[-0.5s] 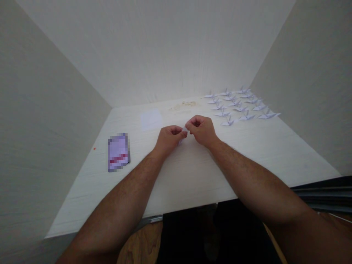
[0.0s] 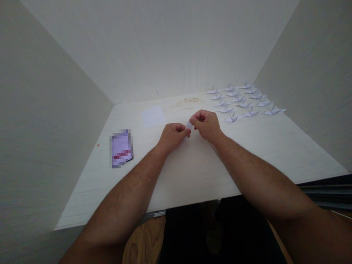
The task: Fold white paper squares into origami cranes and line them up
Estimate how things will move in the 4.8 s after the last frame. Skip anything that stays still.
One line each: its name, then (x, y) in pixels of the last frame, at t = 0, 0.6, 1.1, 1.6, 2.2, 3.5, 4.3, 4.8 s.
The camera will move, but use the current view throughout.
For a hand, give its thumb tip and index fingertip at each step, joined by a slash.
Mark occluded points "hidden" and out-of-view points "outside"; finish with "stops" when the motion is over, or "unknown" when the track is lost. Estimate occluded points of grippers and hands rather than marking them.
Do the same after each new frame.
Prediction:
left hand: (191, 131)/(188, 136) (191, 132)/(189, 137) (190, 129)/(189, 132) (183, 124)/(180, 122) (183, 125)/(184, 122) (186, 125)/(183, 126) stops
right hand: (190, 120)/(192, 122) (191, 118)/(193, 120) (191, 119)/(193, 121) (187, 127)/(186, 124) (186, 128)/(185, 126) (186, 124)/(190, 124) stops

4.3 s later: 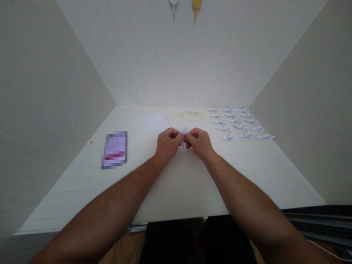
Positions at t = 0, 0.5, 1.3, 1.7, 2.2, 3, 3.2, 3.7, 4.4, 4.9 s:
left hand: (182, 136)/(181, 138) (183, 135)/(181, 137) (185, 136)/(181, 131) (185, 134)/(181, 133) (184, 133)/(181, 134) (184, 134)/(181, 136) (184, 134)/(181, 137) (187, 139)/(180, 139) (184, 138)/(177, 140) (183, 133)/(180, 137)
right hand: (184, 135)/(187, 139) (184, 137)/(188, 138) (184, 136)/(188, 132) (183, 135)/(185, 137) (182, 138)/(184, 141) (181, 139)/(185, 143) (180, 139)/(185, 145) (181, 140)/(184, 145) stops

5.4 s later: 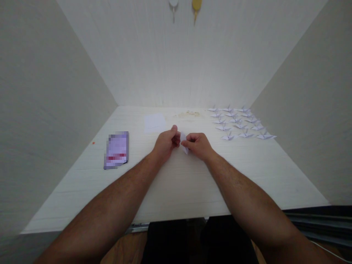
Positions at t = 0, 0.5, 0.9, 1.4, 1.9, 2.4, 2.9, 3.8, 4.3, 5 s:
small partly folded white paper: (184, 143) (187, 138) (185, 133) (184, 135) (185, 138) (186, 142) (186, 144) (184, 139) (183, 133) (184, 135)
left hand: (179, 126)/(180, 137) (186, 137)/(183, 138) (184, 133)/(182, 135) (185, 137)/(182, 134) (185, 139)/(182, 137) (185, 139)/(183, 137) (186, 140)/(183, 137) (184, 137)/(180, 133) (183, 134)/(180, 130) (187, 136)/(182, 134)
right hand: (182, 142)/(187, 145) (182, 137)/(190, 143) (185, 135)/(185, 134) (185, 136)/(188, 133) (185, 139)/(188, 137) (186, 139)/(188, 137) (187, 141)/(188, 138) (185, 138)/(188, 134) (185, 135)/(187, 136) (186, 135)/(188, 136)

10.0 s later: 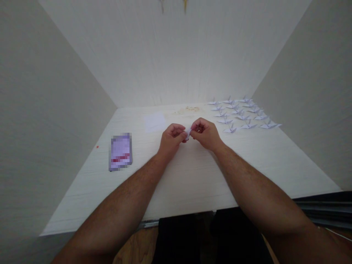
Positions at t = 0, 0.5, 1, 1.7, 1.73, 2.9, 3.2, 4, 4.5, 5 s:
left hand: (188, 133)/(185, 130) (189, 134)/(188, 134) (188, 135)/(186, 136) (190, 137)/(187, 138) (191, 137)/(187, 138) (189, 134)/(186, 135) stops
right hand: (190, 132)/(193, 130) (188, 134)/(193, 132) (189, 137)/(193, 135) (191, 135)/(191, 136) (191, 135)/(191, 136) (191, 134)/(188, 135) (190, 133)/(189, 135) (188, 133)/(187, 134) (187, 135)/(188, 136) (186, 135)/(188, 138)

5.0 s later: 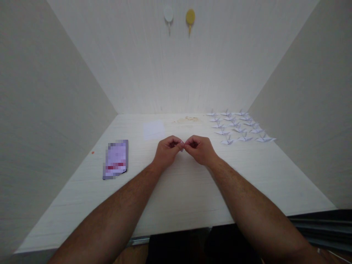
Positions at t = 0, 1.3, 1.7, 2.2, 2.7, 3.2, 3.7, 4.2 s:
small partly folded white paper: (183, 146) (180, 149) (183, 142) (184, 141) (185, 139) stops

